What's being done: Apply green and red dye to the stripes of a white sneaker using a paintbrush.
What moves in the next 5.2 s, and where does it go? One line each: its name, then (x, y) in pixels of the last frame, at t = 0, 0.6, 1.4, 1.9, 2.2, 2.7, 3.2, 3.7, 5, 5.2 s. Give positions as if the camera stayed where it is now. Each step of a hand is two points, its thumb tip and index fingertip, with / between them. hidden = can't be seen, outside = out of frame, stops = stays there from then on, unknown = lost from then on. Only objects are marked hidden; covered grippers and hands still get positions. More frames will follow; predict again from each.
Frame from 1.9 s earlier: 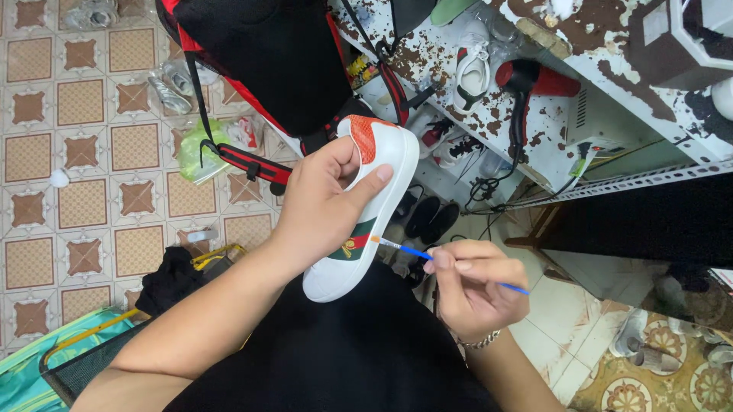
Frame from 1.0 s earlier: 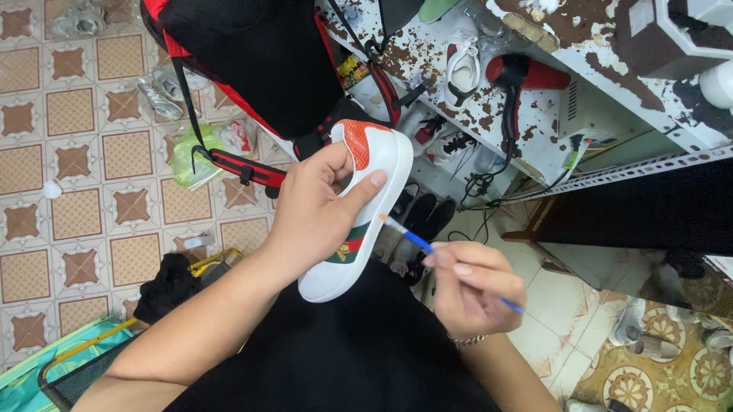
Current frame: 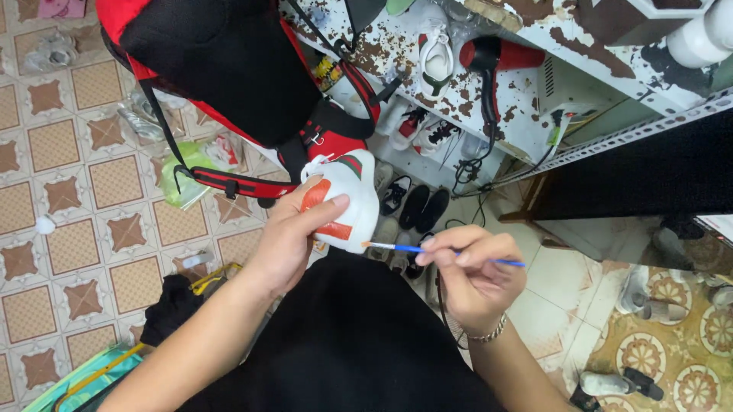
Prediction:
white sneaker with red heel tab: (347, 198) (375, 196) (378, 240) (392, 256) (403, 250) (406, 213) (407, 216) (403, 215) outside outside
blue paintbrush: (442, 253) (453, 270) (551, 217) (536, 242) (553, 243) (491, 236) (485, 232) (481, 232) (501, 350) (516, 347)
left hand: (338, 198)/(352, 190) (317, 280)/(353, 253) (280, 334)/(308, 309) (294, 364)/(303, 335) (318, 349)/(307, 336) (341, 331)/(339, 318) (346, 327)/(341, 316) (347, 325)/(342, 313) (552, 34)/outside (458, 101)/(461, 79)
right hand: (441, 249)/(465, 251) (471, 250)/(494, 254) (560, 219)/(580, 232) (560, 232)/(580, 240) (568, 233)/(589, 243) (429, 253)/(424, 240) (429, 248)/(419, 234) (421, 245)/(421, 234) (505, 335)/(511, 320) unknown

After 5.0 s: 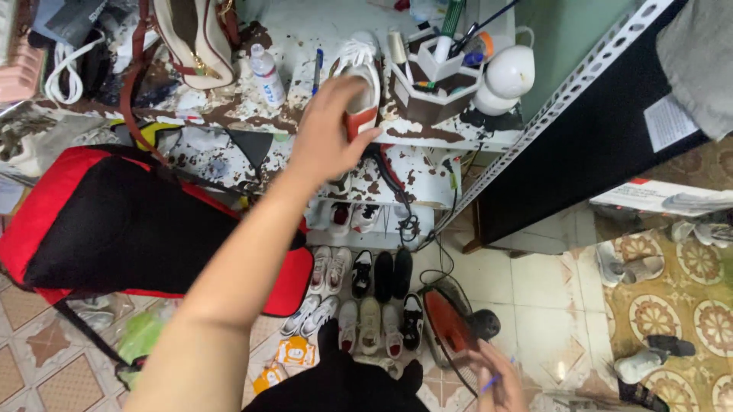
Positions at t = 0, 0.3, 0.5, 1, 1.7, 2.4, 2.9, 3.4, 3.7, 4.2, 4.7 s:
white sneaker with red heel tab: (360, 82) (343, 107) stops
white sneaker with green heel tab: (323, 158) (323, 158) (332, 161) (298, 227) (184, 370) hidden hidden (231, 348) (203, 334) (197, 332) (222, 346)
blue paintbrush: (488, 386) (502, 374) (513, 365) (534, 348) (369, 179) (280, 34) (247, 41) (283, 32) (300, 21) (278, 318) (338, 270)
left hand: (370, 129)/(357, 95) (352, 180)/(346, 163) (354, 185)/(342, 169) (284, 260)/(286, 248) outside unknown

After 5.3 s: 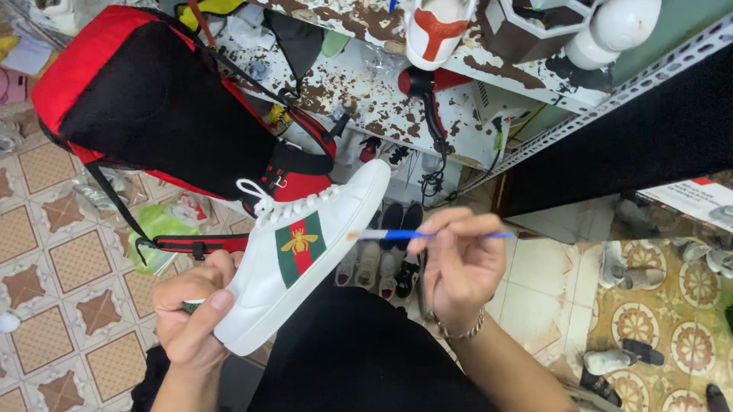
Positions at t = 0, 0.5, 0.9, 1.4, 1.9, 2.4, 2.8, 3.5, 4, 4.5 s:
white sneaker with green heel tab: (298, 254) (308, 255) (309, 249) (314, 246) (314, 241) (313, 243) (311, 242) (310, 236) (281, 234) (275, 232)
blue paintbrush: (431, 235) (447, 238) (445, 246) (433, 268) (403, 284) (396, 295) (382, 311) (400, 260) (348, 274) (357, 226)
left hand: (226, 299)/(215, 323) (242, 295)/(228, 321) (243, 289)/(232, 316) (253, 283)/(237, 312) (263, 271)/(252, 302) (266, 273)/(252, 305) (265, 268)/(249, 305) (267, 259)/(255, 296) (241, 255)/(231, 291) (230, 261)/(230, 288)
right hand: (450, 226)/(459, 221) (457, 238)/(468, 240) (451, 248)/(464, 248) (438, 273)/(447, 274) (409, 278)/(423, 284) (393, 294)/(406, 298) (395, 294)/(400, 301) (406, 259)/(419, 258) (357, 267)/(359, 266) (357, 229)/(361, 225)

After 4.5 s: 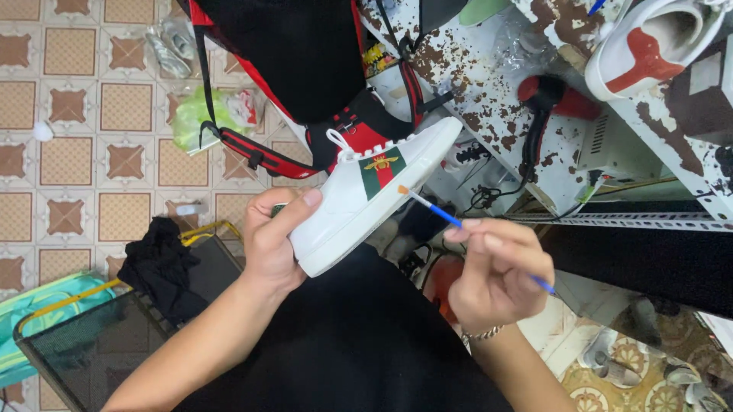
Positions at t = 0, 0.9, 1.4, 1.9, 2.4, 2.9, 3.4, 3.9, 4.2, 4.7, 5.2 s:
white sneaker with green heel tab: (369, 191) (355, 195) (328, 202) (297, 221) (298, 219) (297, 202) (328, 195) (364, 252) (367, 250) (369, 267) (374, 271)
blue paintbrush: (475, 239) (461, 242) (450, 217) outside outside outside (479, 204) (507, 239) (515, 291) (475, 318) (523, 297)
left hand: (312, 197)/(302, 225) (305, 222)/(282, 251) (281, 221)/(284, 232) (293, 242)/(292, 221) (306, 248)/(299, 210) (307, 240)/(292, 203) (312, 213)/(322, 182) (344, 278)/(360, 239) (373, 226)/(386, 207) (416, 185)/(428, 199) (431, 192)/(441, 210)
right hand: (469, 241)/(486, 243) (457, 240)/(470, 244) (465, 206)/(475, 204) outside outside outside (520, 188)/(523, 184) (534, 234)/(536, 226) (541, 281)/(550, 284) (490, 302)/(511, 316) (516, 294)/(536, 309)

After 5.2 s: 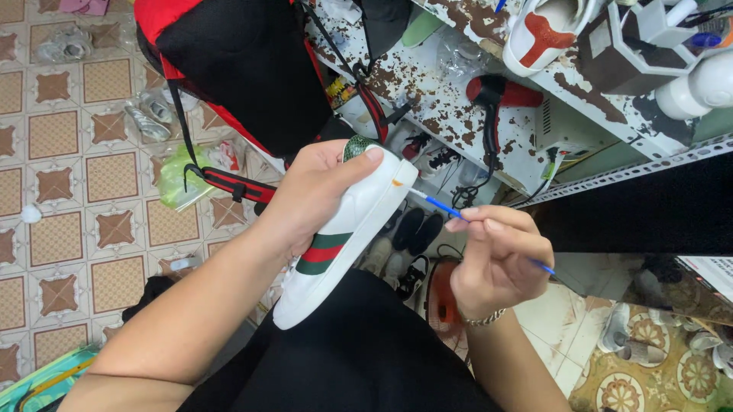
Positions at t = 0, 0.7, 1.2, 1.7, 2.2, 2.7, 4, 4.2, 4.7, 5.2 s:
white sneaker with green heel tab: (344, 232) (345, 227) (343, 224) (342, 225) (348, 227) (377, 219) (355, 231) stops
blue paintbrush: (472, 224) (418, 276) (412, 276) (398, 303) (473, 251) (486, 267) (471, 299) (474, 267) (478, 296) (475, 310)
left hand: (376, 152)/(390, 170) (369, 141)/(384, 158) (362, 138)/(384, 151) (362, 140)/(382, 153) (373, 160)/(387, 176) (371, 216)/(387, 207) (307, 305)/(327, 275) (306, 305)/(326, 275) (311, 308)/(328, 282) (312, 309)/(326, 285)
right hand: (468, 226)/(482, 229) (415, 266)/(425, 271) (407, 280)/(413, 282) (410, 278)/(422, 280) (469, 245)/(486, 251) (505, 257)/(521, 256) (494, 282)/(503, 279) (492, 273)/(503, 269) (501, 283)/(509, 279) (501, 297)/(511, 292)

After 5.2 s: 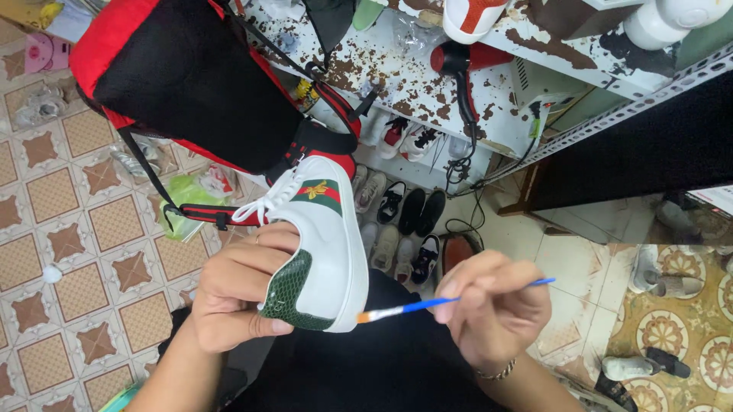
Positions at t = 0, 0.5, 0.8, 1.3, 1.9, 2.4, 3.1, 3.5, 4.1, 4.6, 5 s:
white sneaker with green heel tab: (317, 244) (324, 250) (321, 249) (326, 255) (326, 255) (279, 215) (221, 227) (223, 231) (264, 201) (327, 235) (343, 255)
blue paintbrush: (455, 299) (457, 272) (457, 286) (463, 277) (441, 272) outside outside outside outside (428, 248) (439, 248)
left hand: (289, 334)/(300, 306) (291, 336)/(306, 302) (295, 325)/(310, 286) (307, 282)/(321, 253) (313, 281)/(321, 250) (267, 251)/(265, 235) (238, 247)/(219, 230) (234, 246)/(217, 234) (226, 181)/(234, 178) (297, 184)/(307, 186) (319, 199)/(330, 201)
right hand: (480, 280)/(487, 273) (472, 271)/(480, 265) (470, 287)/(481, 280) (472, 277)/(486, 270) (457, 264)/(470, 260) outside outside outside outside (445, 235)/(452, 226) (458, 233)/(457, 224)

